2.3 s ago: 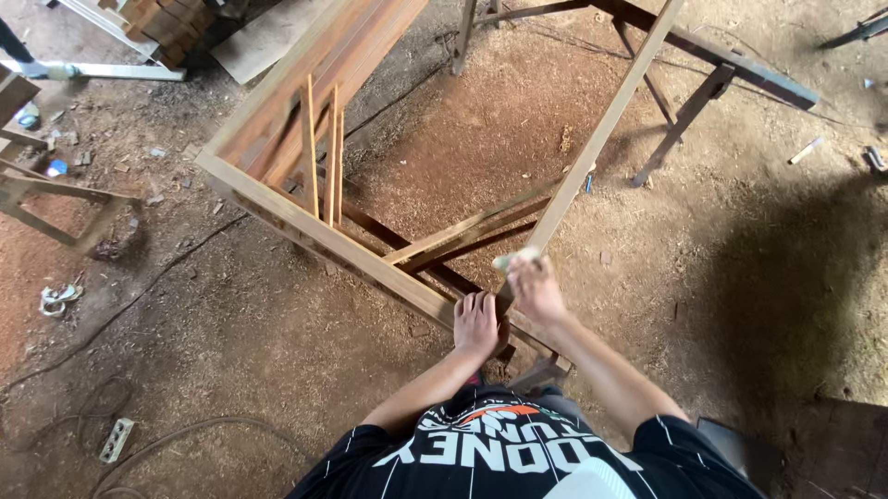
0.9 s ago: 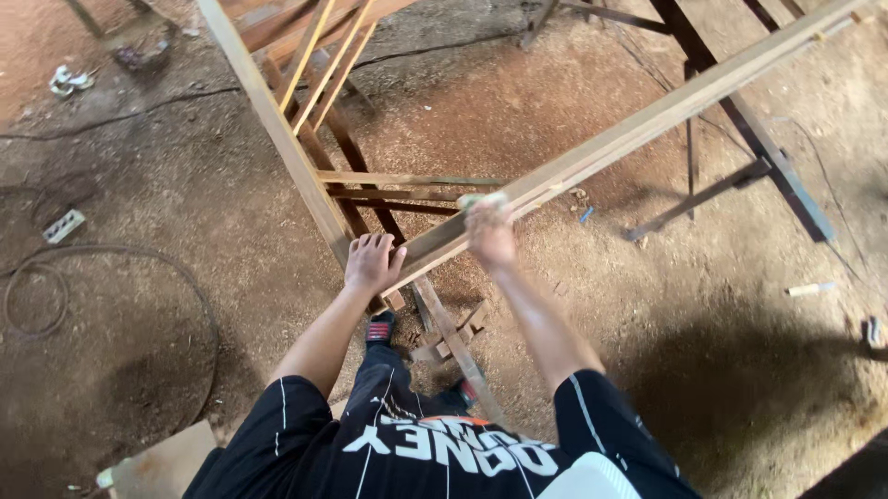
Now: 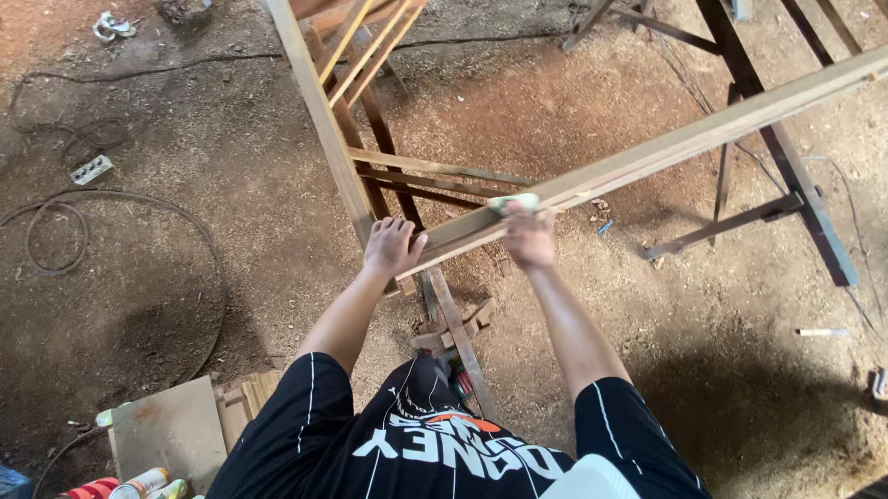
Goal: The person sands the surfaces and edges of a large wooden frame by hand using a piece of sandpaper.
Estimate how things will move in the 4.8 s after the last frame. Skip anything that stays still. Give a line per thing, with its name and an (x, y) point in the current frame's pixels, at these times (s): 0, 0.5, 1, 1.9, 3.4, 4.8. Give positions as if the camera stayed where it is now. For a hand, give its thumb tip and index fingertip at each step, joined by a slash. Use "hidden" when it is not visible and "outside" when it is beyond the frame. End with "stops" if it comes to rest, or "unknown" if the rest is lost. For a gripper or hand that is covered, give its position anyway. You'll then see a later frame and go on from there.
small folded piece of green-white sandpaper: (513, 202) (495, 203) (467, 210) (520, 191) (520, 193) (475, 211)
right hand: (506, 213)/(503, 210) (487, 214)/(491, 212) (467, 222)/(464, 214) (507, 208)/(510, 197) (524, 206)/(518, 207) (485, 231)/(473, 225)

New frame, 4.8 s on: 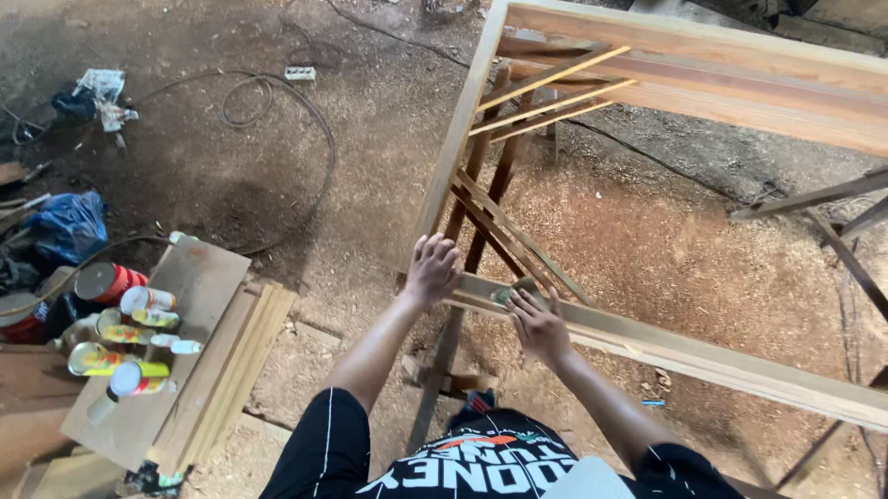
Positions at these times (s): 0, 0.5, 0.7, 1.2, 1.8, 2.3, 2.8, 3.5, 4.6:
small folded piece of green-white sandpaper: (515, 291) (564, 306) (544, 295) (567, 304) (563, 299) (564, 305) (575, 305) (536, 298) (550, 300)
left hand: (461, 270)/(455, 252) (504, 294)/(484, 271) (504, 293)/(483, 267) (516, 297)/(484, 266) (517, 296)/(483, 268) (518, 296)/(484, 269) (519, 295)/(485, 271) (519, 296)/(483, 271) (523, 303)/(484, 270)
right hand: (510, 313)/(505, 301) (556, 327)/(549, 316) (536, 318)/(535, 297) (558, 326)/(553, 307) (561, 315)/(549, 300) (570, 331)/(557, 319) (575, 332)/(563, 317) (545, 328)/(535, 313) (555, 320)/(548, 303)

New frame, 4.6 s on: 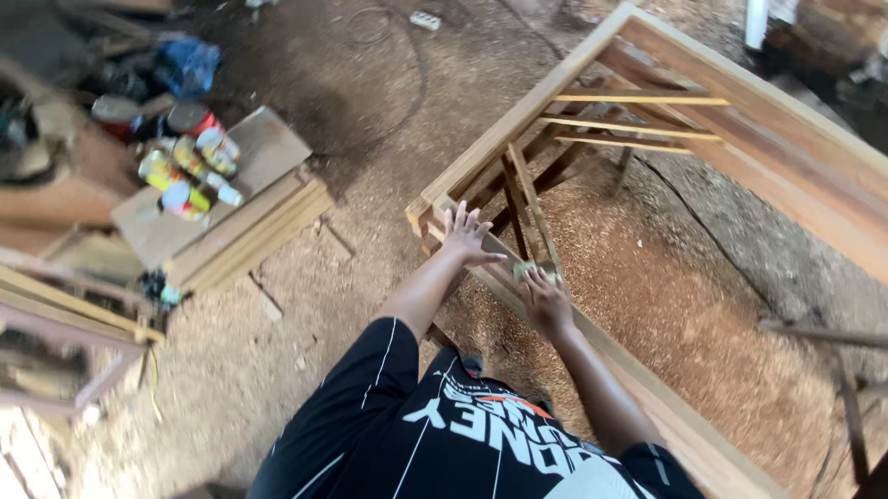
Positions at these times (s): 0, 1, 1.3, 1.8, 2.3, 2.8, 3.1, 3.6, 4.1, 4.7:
small folded piece of green-white sandpaper: (531, 273) (601, 339) (551, 292) (578, 312) (610, 338) (615, 359) (589, 324) (628, 363) (637, 371) (641, 374)
left hand: (506, 260)/(489, 224) (538, 291)/(503, 257) (547, 292)/(512, 260) (549, 291)/(519, 261) (563, 309)/(526, 264) (568, 316)/(527, 264) stops
right hand: (527, 291)/(529, 276) (590, 358)/(583, 341) (550, 311)/(543, 298) (567, 329)/(559, 311) (593, 359)/(590, 341) (609, 379)/(603, 365) (583, 348)/(577, 333) (623, 385)/(617, 369) (632, 391)/(626, 375) (636, 396)/(628, 379)

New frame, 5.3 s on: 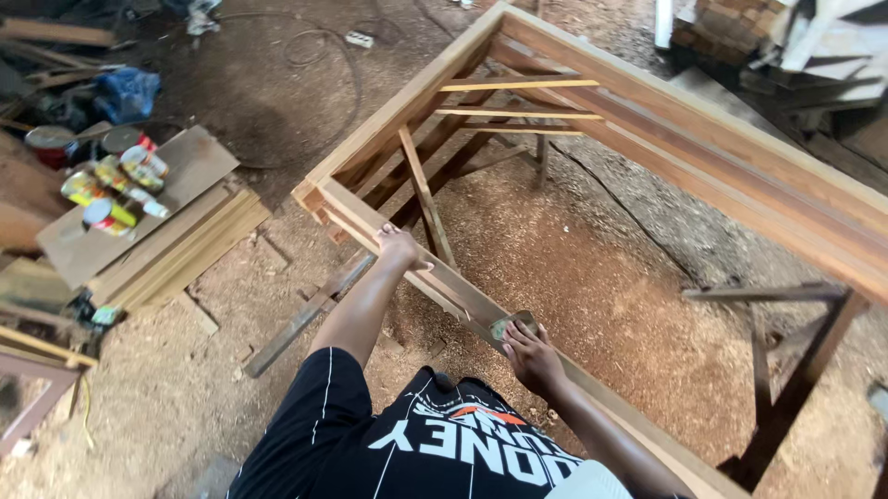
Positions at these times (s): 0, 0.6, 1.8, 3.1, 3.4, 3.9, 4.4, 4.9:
small folded piece of green-white sandpaper: (512, 326) (508, 328) (556, 348) (558, 358) (534, 336) (538, 337) (553, 352) (542, 348)
left hand: (435, 269)/(398, 243) (432, 272)/(397, 238) (468, 276)/(452, 244) (523, 321)/(501, 296) (522, 319)/(496, 294) (535, 333)/(502, 299) (537, 342)/(503, 299) (535, 342)/(502, 300)
right hand: (507, 347)/(504, 334) (500, 346)/(500, 329) (537, 369)/(532, 352) (557, 383)/(551, 366) (531, 360)/(524, 342) (536, 359)/(531, 342) (559, 375)/(551, 361) (558, 377)/(544, 355)

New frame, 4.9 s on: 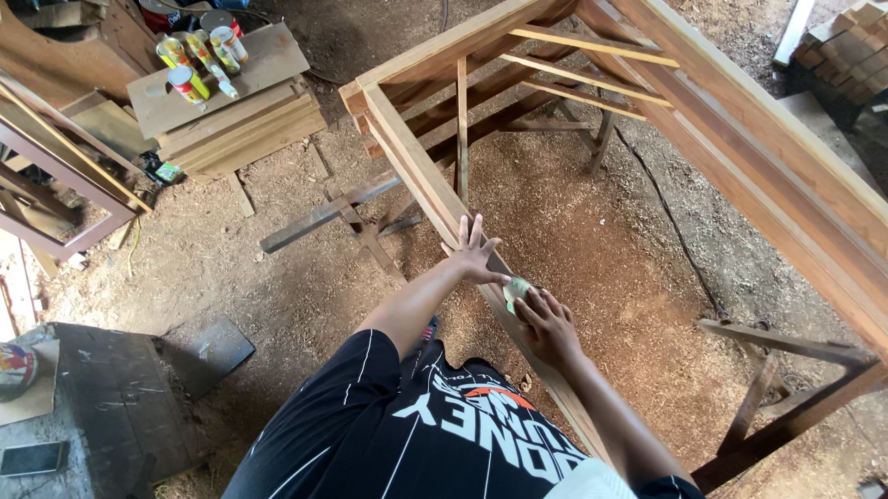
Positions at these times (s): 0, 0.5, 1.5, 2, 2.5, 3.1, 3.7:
small folded piece of green-white sandpaper: (518, 291) (503, 280) (493, 252) (487, 244) (493, 247) (508, 269) (521, 305)
left hand: (511, 282)/(497, 240) (507, 260)/(499, 240) (494, 244)/(491, 228) (488, 246)/(485, 219) (486, 251)/(485, 222) (493, 278)/(488, 256) (534, 270)/(533, 264)
right hand: (523, 322)/(518, 298) (507, 300)/(504, 279) (487, 277)/(487, 256) (482, 270)/(484, 246) (485, 265)/(488, 247) (496, 291)/(503, 271) (522, 330)/(520, 303)

